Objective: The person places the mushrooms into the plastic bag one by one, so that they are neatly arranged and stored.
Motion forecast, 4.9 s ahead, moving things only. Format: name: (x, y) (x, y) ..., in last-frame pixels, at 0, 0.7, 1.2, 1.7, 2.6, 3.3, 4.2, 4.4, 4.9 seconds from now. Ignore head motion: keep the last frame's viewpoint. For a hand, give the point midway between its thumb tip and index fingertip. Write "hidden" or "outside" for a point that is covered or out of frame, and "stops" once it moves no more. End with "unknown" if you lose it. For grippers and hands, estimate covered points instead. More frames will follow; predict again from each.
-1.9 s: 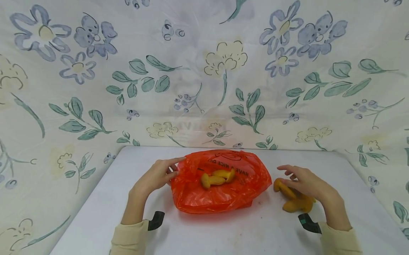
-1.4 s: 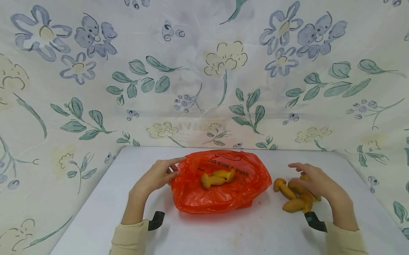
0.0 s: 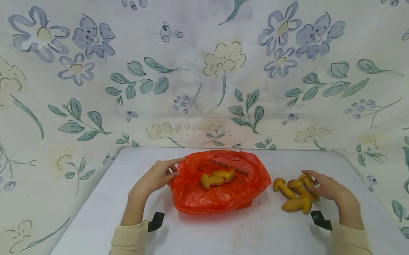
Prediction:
yellow mushroom: (309, 186) (309, 185) (311, 182) (312, 177) (302, 174) (290, 174) (279, 162) (275, 160) (259, 158)
right hand: (293, 180) (293, 179) (295, 177) (296, 173) (286, 172) (273, 174) (263, 163) (260, 162) (242, 159)

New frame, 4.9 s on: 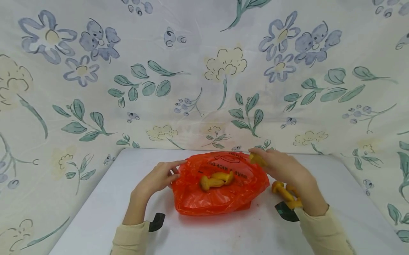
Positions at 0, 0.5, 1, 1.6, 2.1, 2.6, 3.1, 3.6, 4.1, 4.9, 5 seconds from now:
yellow mushroom: (259, 160) (243, 167) (230, 174) (223, 175) (216, 175) stops
right hand: (242, 161) (225, 167) (215, 171) (209, 173) (200, 174) (199, 171) (200, 171) (200, 171) (202, 172) (210, 170) (212, 170)

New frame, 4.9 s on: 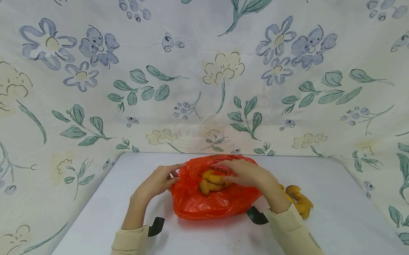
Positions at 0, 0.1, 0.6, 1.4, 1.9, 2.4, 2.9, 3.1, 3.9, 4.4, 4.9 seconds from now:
right hand: (209, 173) (211, 173) (227, 171) (256, 175) (268, 179) (278, 182) (281, 186) (280, 188) stops

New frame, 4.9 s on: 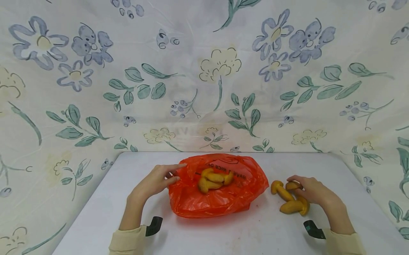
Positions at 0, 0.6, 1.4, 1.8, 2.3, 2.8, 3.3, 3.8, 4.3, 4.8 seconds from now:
yellow mushroom with brown cap: (298, 189) (299, 188) (301, 180) (299, 180) (296, 180) (291, 179) (282, 167) (265, 160) (248, 159) (230, 169)
right hand: (278, 187) (281, 185) (282, 179) (280, 178) (277, 179) (272, 179) (264, 168) (248, 161) (231, 161) (214, 170)

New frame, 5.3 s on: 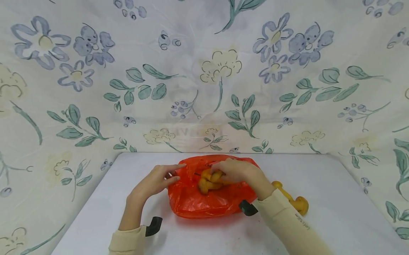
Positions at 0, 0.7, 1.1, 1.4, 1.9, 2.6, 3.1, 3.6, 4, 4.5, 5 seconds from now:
yellow mushroom with brown cap: (220, 178) (213, 181) (213, 180) (213, 181) (215, 183) (211, 204) stops
right hand: (204, 177) (198, 180) (197, 179) (197, 179) (199, 178) (201, 177) (212, 172) (228, 166) (244, 164) (257, 175) (264, 182)

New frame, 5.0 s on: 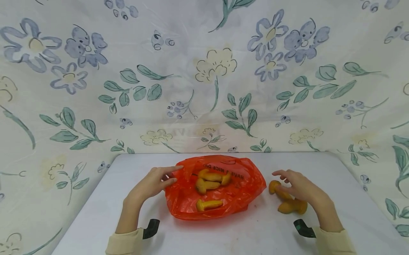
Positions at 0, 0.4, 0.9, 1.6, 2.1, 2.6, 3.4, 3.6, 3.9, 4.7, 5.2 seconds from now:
yellow mushroom: (279, 191) (279, 191) (279, 191) (278, 190) (278, 191) (279, 191) (279, 190) (280, 189) (280, 187) (282, 182) (281, 178)

